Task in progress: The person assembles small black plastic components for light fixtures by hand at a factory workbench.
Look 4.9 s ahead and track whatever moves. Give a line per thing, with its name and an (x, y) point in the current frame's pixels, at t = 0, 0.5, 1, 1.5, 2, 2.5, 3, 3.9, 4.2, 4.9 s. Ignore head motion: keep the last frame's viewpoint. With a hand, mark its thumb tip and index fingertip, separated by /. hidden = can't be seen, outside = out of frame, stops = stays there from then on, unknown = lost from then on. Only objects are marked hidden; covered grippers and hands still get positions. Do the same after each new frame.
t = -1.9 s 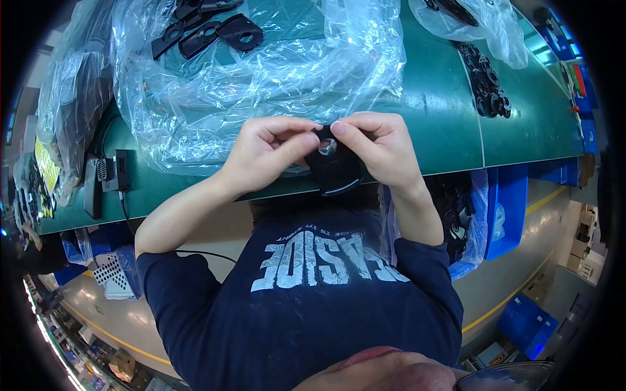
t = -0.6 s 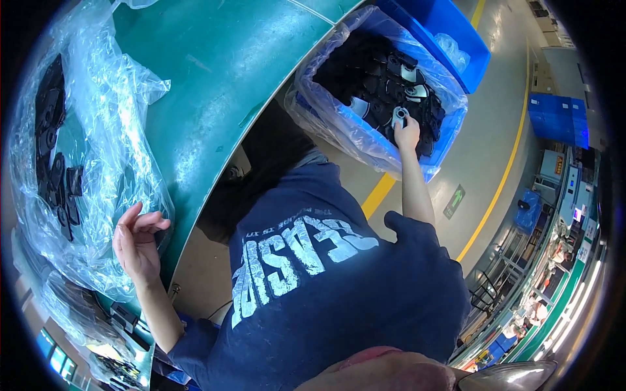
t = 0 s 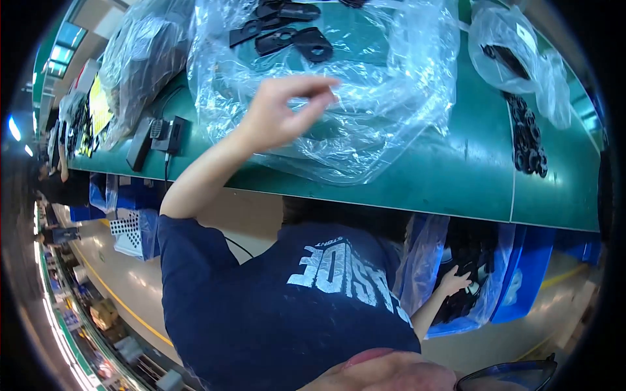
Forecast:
black plastic housing with round hole: (313, 45) (328, 48) (331, 40) (372, 150) (384, 157) (380, 155) (382, 166) stops
bunch of thin black rings: (507, 61) (507, 61) (507, 61) (507, 61) (507, 61) (507, 61) (504, 67) (492, 59) (493, 61) (487, 68)
left hand: (326, 101)/(336, 83) (321, 55)/(331, 38) (314, 28)/(315, 13) (367, 117)/(379, 117) (379, 128)/(393, 130) (377, 136)/(388, 130) (381, 150)/(392, 141) stops
right hand: (457, 266)/(470, 273) (464, 235)/(477, 228) (521, 180)/(525, 178) (507, 161)/(509, 161) (392, 166)/(396, 146) (467, 88)/(469, 82) (498, 60)/(512, 64) (502, 62)/(506, 49) (504, 67)/(508, 54) (484, 77)/(498, 61)

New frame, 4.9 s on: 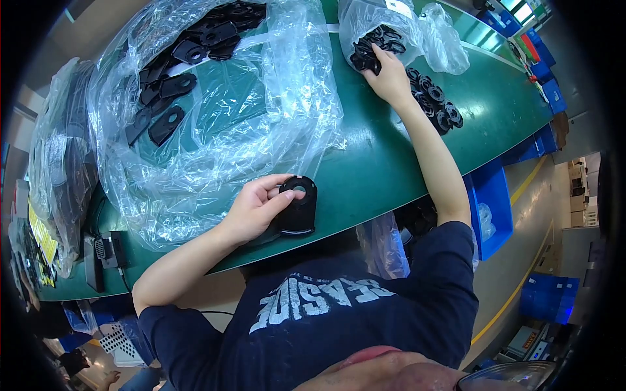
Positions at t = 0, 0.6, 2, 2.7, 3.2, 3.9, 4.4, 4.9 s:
black plastic housing with round hole: (297, 205) (297, 206) (302, 200) (293, 198) (291, 191) (296, 190) (298, 190) (294, 196)
bunch of thin black rings: (367, 57) (368, 84) (365, 97) stops
thin black plastic ring: hidden hidden hidden (363, 131) (356, 175) (315, 180) (293, 178) (291, 182)
left hand: (292, 192)/(299, 176) (293, 194)/(298, 179) (306, 188)/(313, 174) (283, 183)/(290, 169) (276, 178)/(281, 164) (282, 183)/(295, 171) (280, 184)/(297, 167) (283, 187)/(296, 178)
right hand: (367, 67)/(376, 44) (367, 105)/(372, 73) (402, 79)/(401, 73) (378, 130)/(377, 116) (361, 182)/(359, 152) (317, 194)/(324, 155) (298, 191)/(301, 157) (297, 197)/(297, 165)

